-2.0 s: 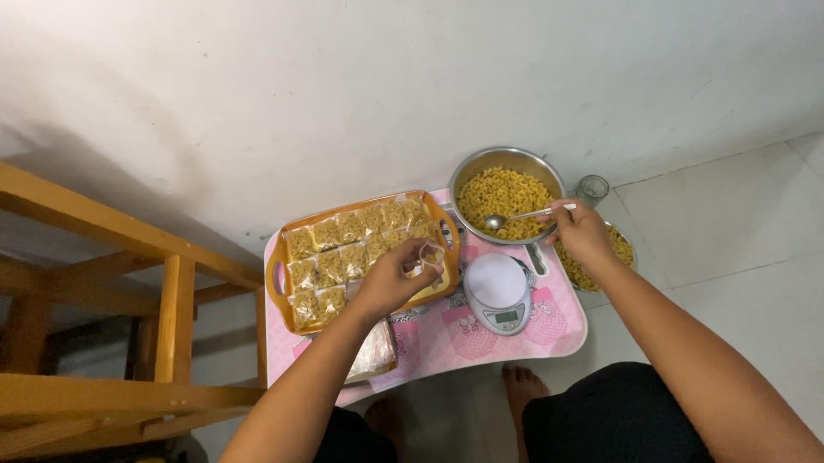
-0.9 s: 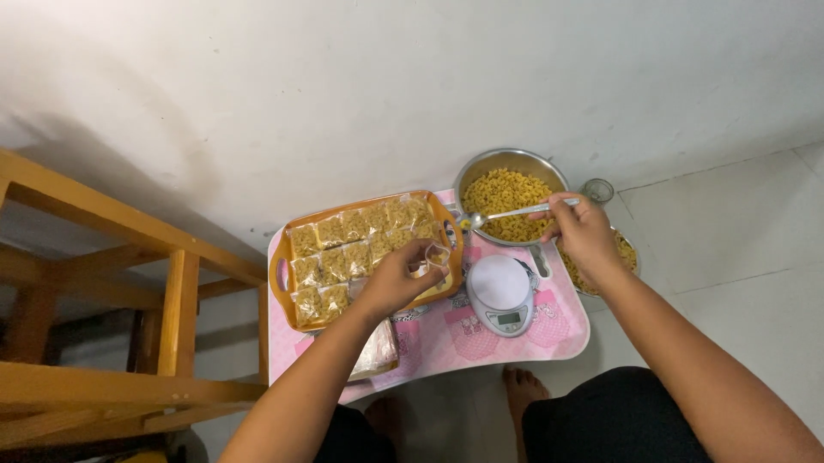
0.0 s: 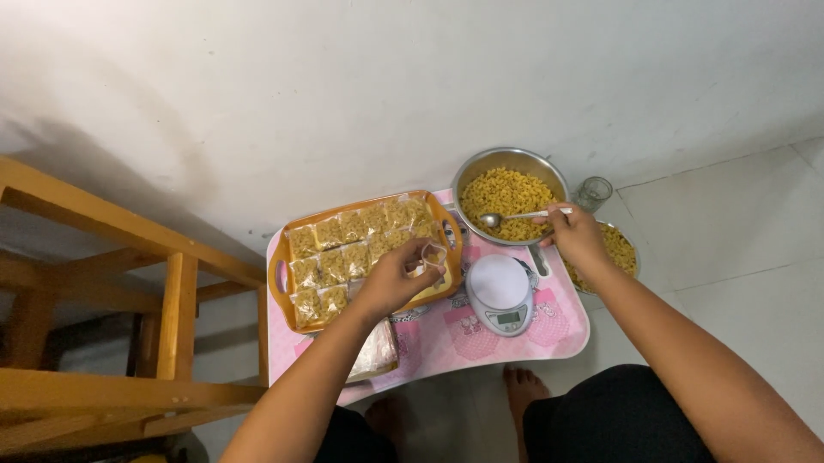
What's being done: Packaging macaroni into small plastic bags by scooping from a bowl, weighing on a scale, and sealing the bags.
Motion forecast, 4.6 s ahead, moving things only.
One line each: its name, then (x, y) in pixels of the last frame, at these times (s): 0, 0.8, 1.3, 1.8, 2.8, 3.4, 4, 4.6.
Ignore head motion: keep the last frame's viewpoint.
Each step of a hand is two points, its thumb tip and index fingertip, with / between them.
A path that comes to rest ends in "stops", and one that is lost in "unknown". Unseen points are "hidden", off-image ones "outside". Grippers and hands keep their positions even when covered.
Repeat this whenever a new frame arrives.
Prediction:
small clear zip bag of macaroni: (431, 262) (433, 261) (434, 260) (434, 261) (424, 274) (484, 289) (503, 282) (496, 279)
left hand: (439, 275)/(433, 247) (442, 274)/(437, 249) (442, 275)/(436, 248) (440, 274)/(435, 248) (441, 259)/(416, 265) (496, 264)/(476, 267) (490, 271)/(489, 265) (458, 249)/(452, 239)
right hand: (550, 211)/(545, 209) (555, 208)/(547, 209) (556, 208)/(547, 208) (568, 197)/(558, 196) (565, 219)/(567, 216) (491, 279)/(494, 269) (516, 268)/(516, 266) (541, 253)/(543, 251)

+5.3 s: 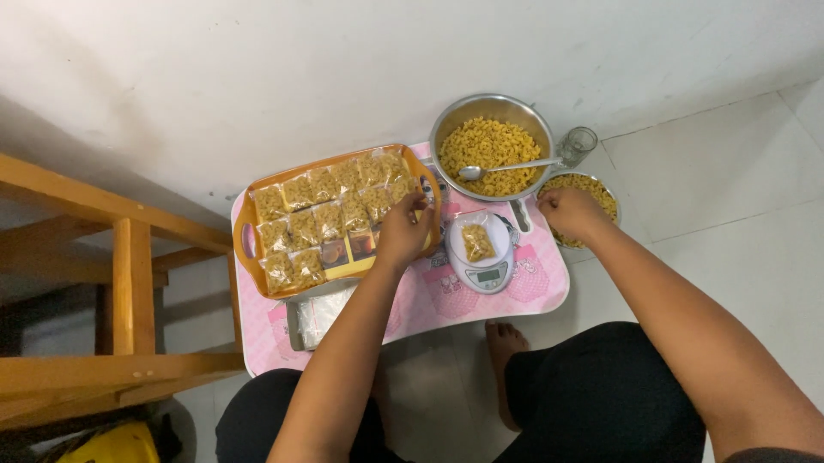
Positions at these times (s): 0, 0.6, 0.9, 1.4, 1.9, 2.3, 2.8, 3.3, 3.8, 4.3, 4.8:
small clear zip bag of macaroni: (476, 239) (476, 239) (476, 241) (474, 227) (404, 199) (400, 217) (402, 226) (403, 234) (406, 240) (408, 230) (408, 223)
left hand: (430, 209)/(422, 199) (449, 219)/(440, 201) (457, 234)/(453, 206) (466, 224)/(471, 209) (411, 213)/(396, 175) (398, 211)/(398, 208) (398, 211)/(401, 204) (401, 214)/(401, 205) (406, 220)/(407, 213) (409, 234)/(403, 194) (426, 262)/(412, 225)
right hand: (543, 204)/(544, 204) (542, 205)/(542, 206) (541, 207)/(541, 208) (501, 212)/(510, 207) (413, 200)/(413, 186) (406, 208)/(408, 192) (403, 218)/(405, 193) (410, 217)/(414, 203) (412, 219)/(413, 210) (423, 206)/(427, 198) (417, 226)/(419, 193)

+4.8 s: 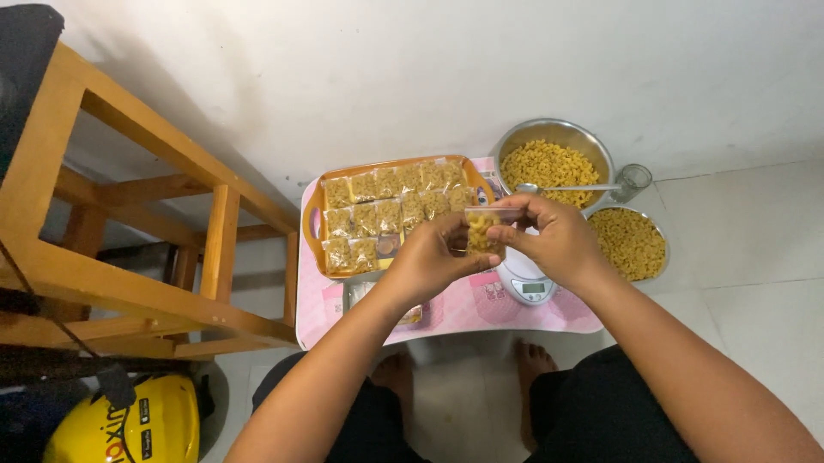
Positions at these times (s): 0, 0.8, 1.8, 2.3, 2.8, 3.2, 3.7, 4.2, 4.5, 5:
left hand: (499, 269)/(486, 235) (504, 260)/(493, 238) (470, 224)/(476, 224) (482, 232)/(477, 213) (482, 232)/(479, 219) (467, 220)/(476, 221) (488, 242)/(471, 195) (470, 220)/(480, 218) (474, 221)/(479, 220) (481, 227)/(476, 221)
right hand: (492, 237)/(495, 208) (489, 240)/(493, 197) (500, 224)/(502, 185) (490, 241)/(494, 190) (490, 241)/(494, 194) (494, 231)/(498, 188) (493, 225)/(495, 206) (500, 216)/(495, 211) (503, 215)/(496, 216) (480, 238)/(490, 229)

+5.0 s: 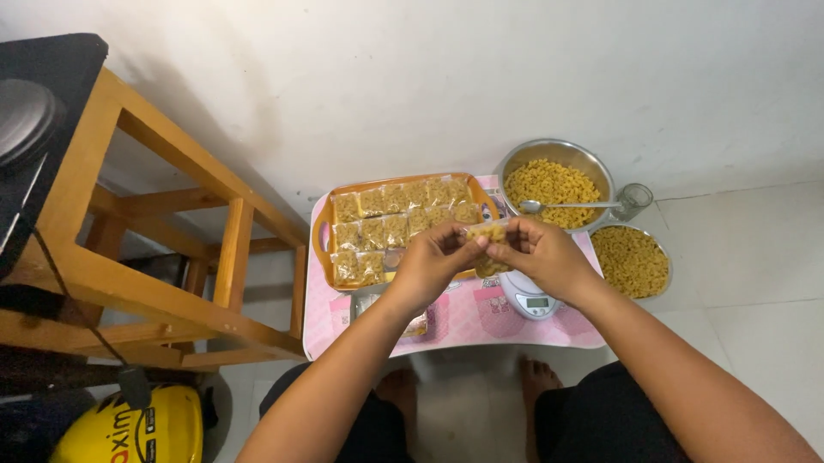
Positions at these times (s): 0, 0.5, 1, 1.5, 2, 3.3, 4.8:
small clear zip bag of macaroni: (489, 248) (484, 247) (484, 251) (435, 227) (406, 246) (388, 258) (386, 261)
left hand: (487, 240)/(482, 235) (489, 241)/(481, 243) (480, 236)/(479, 230) (424, 211)/(428, 211) (352, 218)/(357, 226) (337, 234)/(342, 238) (394, 308)/(397, 303)
right hand: (486, 252)/(495, 243) (490, 248)/(504, 200) (498, 238)/(498, 225) (450, 210)/(450, 201) (423, 233)/(423, 232) (404, 270)/(404, 250) (527, 253)/(522, 231)

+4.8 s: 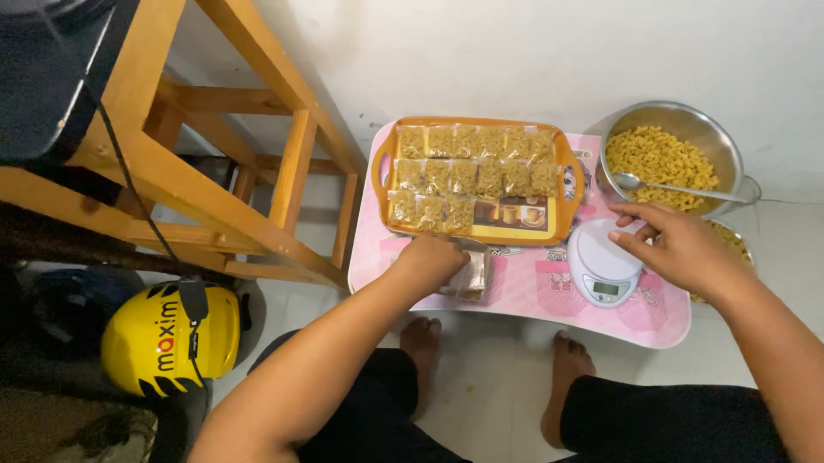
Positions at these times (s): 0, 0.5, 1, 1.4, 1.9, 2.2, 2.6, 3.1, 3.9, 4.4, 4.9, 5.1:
small clear zip bag: (453, 266) (447, 259) (543, 235) (571, 244) (586, 248) (592, 251) (594, 257) (598, 262) (595, 255) (580, 246) (591, 255) (590, 257)
left hand: (447, 267)/(451, 262) (447, 258)/(456, 252) (536, 250)/(531, 241) (564, 256)/(557, 246) (575, 262)/(568, 249) (582, 265)/(578, 245) (572, 283)/(592, 218) (554, 306)/(581, 219) (592, 262)/(577, 257) (566, 261)/(551, 264) (587, 289)/(596, 208) (582, 281)/(598, 231)
right hand: (619, 240)/(617, 214) (617, 244)/(614, 217) (565, 260)/(559, 236) (590, 247)/(586, 240) (596, 260)/(597, 246) (608, 256)/(606, 247) (617, 258)/(611, 259) (616, 263)/(599, 267) (606, 251)/(602, 260) (600, 248)/(598, 264) (602, 249)/(600, 251) (606, 257)/(600, 260)

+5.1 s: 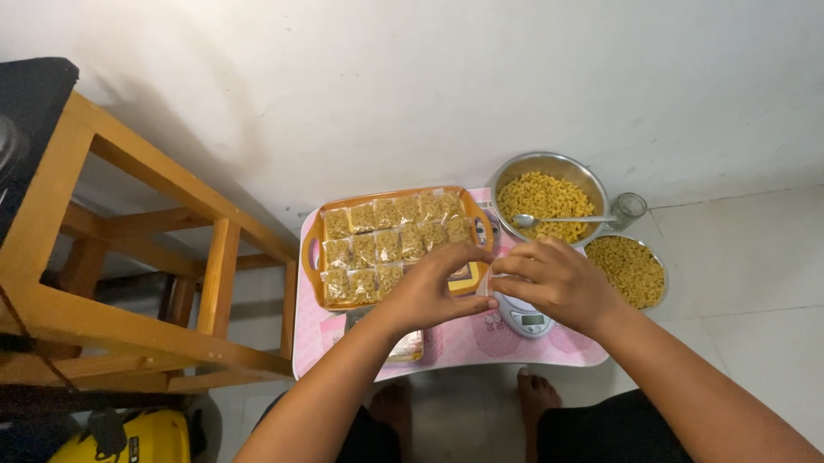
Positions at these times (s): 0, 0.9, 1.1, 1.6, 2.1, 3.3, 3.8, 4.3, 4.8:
long metal spoon: (563, 220) (563, 220) (563, 220) (563, 220) (561, 224) (567, 210) (566, 212) (566, 209) (571, 203)
small clear zip bag: (488, 284) (478, 270) (476, 270) (473, 263) (475, 251) (473, 249) (469, 248) (469, 252) (470, 255)
left hand: (488, 307)/(490, 261) (472, 307)/(472, 240) (492, 297)/(491, 249) (496, 282)/(492, 244) (490, 274)/(477, 238) (488, 271)/(476, 236) (488, 267)/(472, 232) (487, 272)/(474, 238) (484, 276)/(472, 241)
right hand: (498, 282)/(498, 285) (507, 277)/(495, 273) (498, 281)/(488, 277) (506, 275)/(491, 267) (595, 221)/(606, 205) (603, 202)/(590, 203) (608, 211)/(598, 211) (606, 209)/(598, 209) (624, 197)/(612, 195)

